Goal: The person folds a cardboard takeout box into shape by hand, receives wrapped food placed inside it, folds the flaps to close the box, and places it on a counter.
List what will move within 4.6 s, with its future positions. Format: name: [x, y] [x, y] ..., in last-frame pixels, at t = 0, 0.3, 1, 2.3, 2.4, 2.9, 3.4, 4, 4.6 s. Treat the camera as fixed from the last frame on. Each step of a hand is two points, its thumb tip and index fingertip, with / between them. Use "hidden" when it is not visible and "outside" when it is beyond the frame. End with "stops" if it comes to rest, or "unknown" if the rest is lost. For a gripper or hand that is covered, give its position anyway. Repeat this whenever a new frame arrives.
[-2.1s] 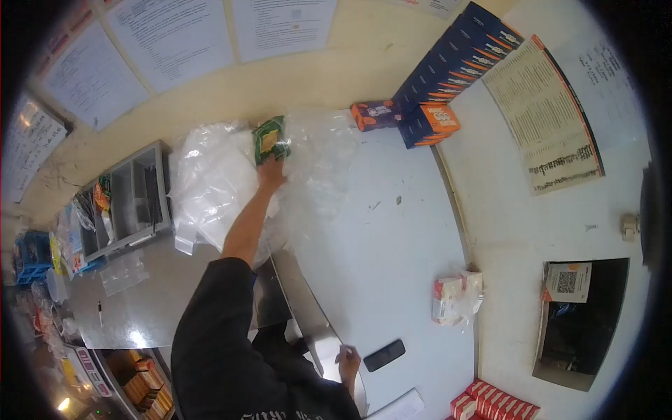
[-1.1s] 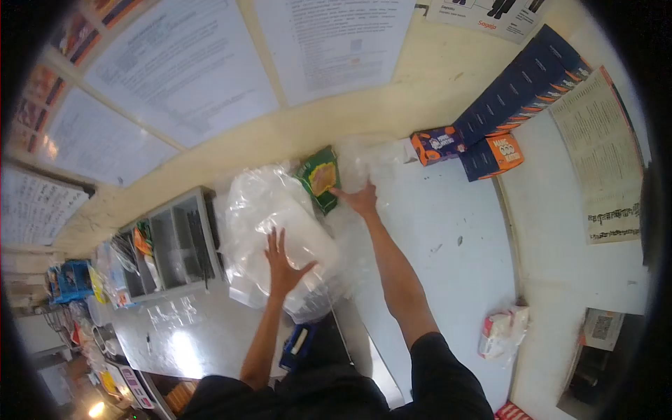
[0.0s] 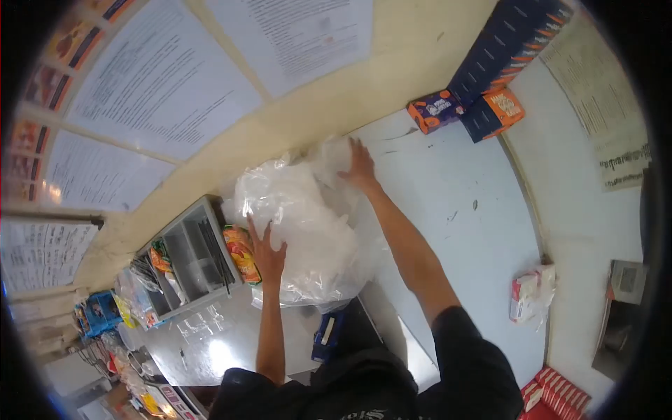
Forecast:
pile of white plastic bags: [297, 233] [297, 231] [330, 261] [272, 268] [273, 271] [288, 237] stops
clear plastic bag: [344, 194] [339, 211] [372, 262] hidden hidden hidden hidden hidden hidden
left hand: [284, 243]/[272, 223] [284, 254]/[278, 231] [342, 263]/[348, 237] [291, 318]/[268, 305] [296, 324]/[274, 312] [318, 339]/[305, 326] [424, 360]/[435, 349] [485, 374]/[496, 366] [486, 402]/[491, 397]
right hand: [341, 168]/[350, 138] [336, 202]/[330, 188] [376, 304]/[393, 268] [243, 277]/[226, 233] [256, 281]/[245, 239] [389, 290]/[403, 274] [440, 352]/[441, 345] [428, 412]/[429, 410] outside/[476, 419]

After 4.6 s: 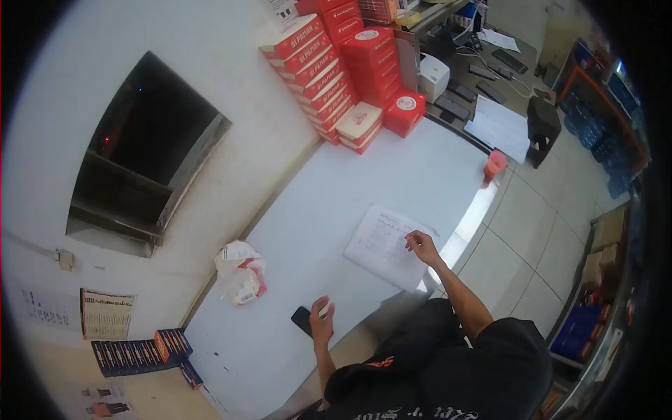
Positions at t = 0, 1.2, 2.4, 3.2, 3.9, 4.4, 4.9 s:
purple and orange takeout box: [191, 374] [191, 374] [191, 374] [188, 373] [194, 368] [265, 342] [520, 265]
cream and red takeout box: [359, 125] [355, 144] [262, 361] [188, 330] stops
left hand: [329, 304]/[322, 298] [358, 154]/[349, 138] [245, 371]/[251, 363] [190, 374]/[181, 381] [188, 391]/[190, 377] [240, 383]/[257, 366] [505, 308]/[502, 262]
right hand: [407, 239]/[406, 239] [363, 165]/[365, 166] [259, 355]/[262, 353] [183, 337]/[188, 324] [186, 384]/[187, 364] [283, 385]/[276, 352] [542, 300]/[571, 272]

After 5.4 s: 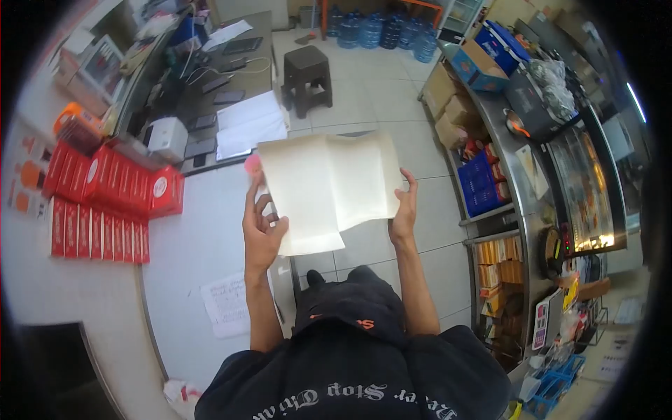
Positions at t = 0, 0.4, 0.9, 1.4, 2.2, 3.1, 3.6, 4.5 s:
purple and orange takeout box: [330, 191] [387, 77] [479, 50] [443, 6] outside outside outside outside
left hand: [290, 220]/[264, 175] [376, 151]/[373, 116] [458, 82]/[429, 50] [425, 42]/[414, 29] outside outside outside outside
right hand: [393, 192]/[400, 171] [376, 148]/[398, 121] [472, 98]/[465, 90] [435, 51]/[439, 39] outside outside outside outside

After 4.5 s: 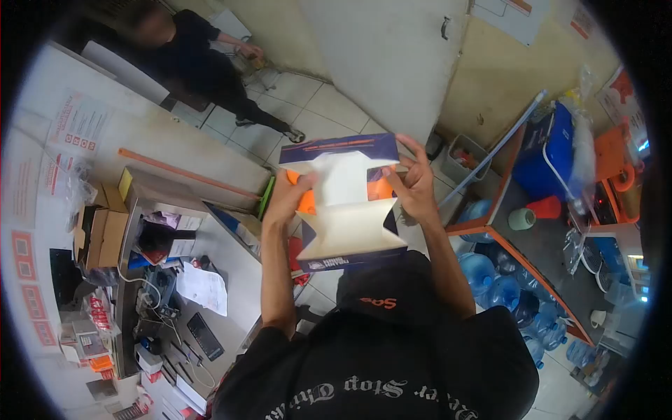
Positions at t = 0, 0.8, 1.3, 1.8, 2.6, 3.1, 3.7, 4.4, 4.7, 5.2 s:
purple and orange takeout box: [342, 202] [323, 208] [313, 208] [334, 219] [380, 208] [374, 218] [346, 260] [331, 185] [345, 185] [315, 240]
left hand: [312, 169]/[315, 157] [280, 191]/[276, 188] [268, 224]/[254, 221] [309, 266]/[293, 236] [374, 259]/[373, 252] [387, 242]/[385, 220] [325, 293]/[324, 287] [284, 257]/[244, 254] [292, 261]/[264, 255] [244, 277]/[275, 240]
right hand: [385, 168]/[392, 138] [381, 201]/[358, 158] [360, 208]/[366, 186] [369, 205]/[372, 185] [411, 220]/[393, 189] [401, 207]/[383, 193] [376, 271]/[361, 264] [353, 188]/[357, 177] [365, 185]/[368, 175] [345, 252]/[329, 242]

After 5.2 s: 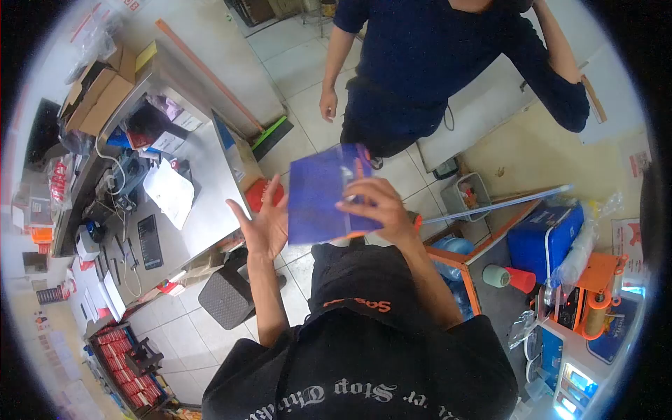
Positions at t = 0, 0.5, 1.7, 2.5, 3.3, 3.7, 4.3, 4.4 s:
purple and orange takeout box: [332, 195] [321, 241] [364, 206] [404, 230] [379, 278] [353, 359] outside outside
left hand: [235, 199]/[287, 174] [246, 251]/[319, 203] [308, 219]/[298, 174] [338, 214]/[322, 225] [355, 248]/[355, 205] [376, 327]/[410, 316] outside outside
right hand: [355, 223]/[347, 205] [358, 254]/[336, 230] [414, 209]/[429, 208] [434, 220]/[444, 210] [412, 303]/[420, 301] [379, 405]/[386, 409] outside outside

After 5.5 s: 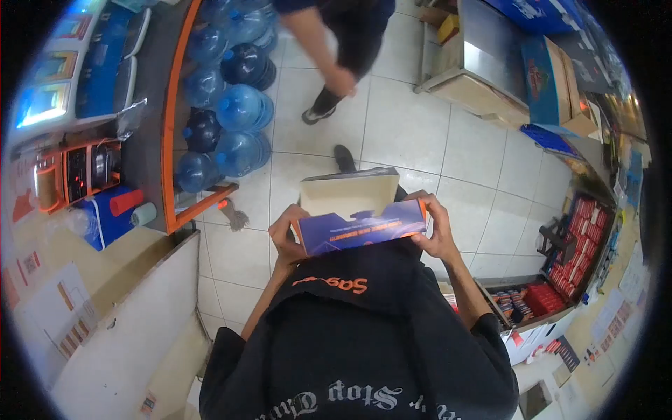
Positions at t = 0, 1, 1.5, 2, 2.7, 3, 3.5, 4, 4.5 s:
purple and orange takeout box: [357, 213] [345, 135] outside outside outside outside [501, 21] [508, 43] [511, 64]
left hand: [319, 221]/[306, 221] [295, 207]/[250, 149] outside unknown
right hand: [406, 237]/[413, 204] [425, 188]/[449, 176] [397, 39]/[422, 19] outside outside outside [527, 47]/[532, 38] [528, 75]/[532, 70] [531, 87]/[535, 85]

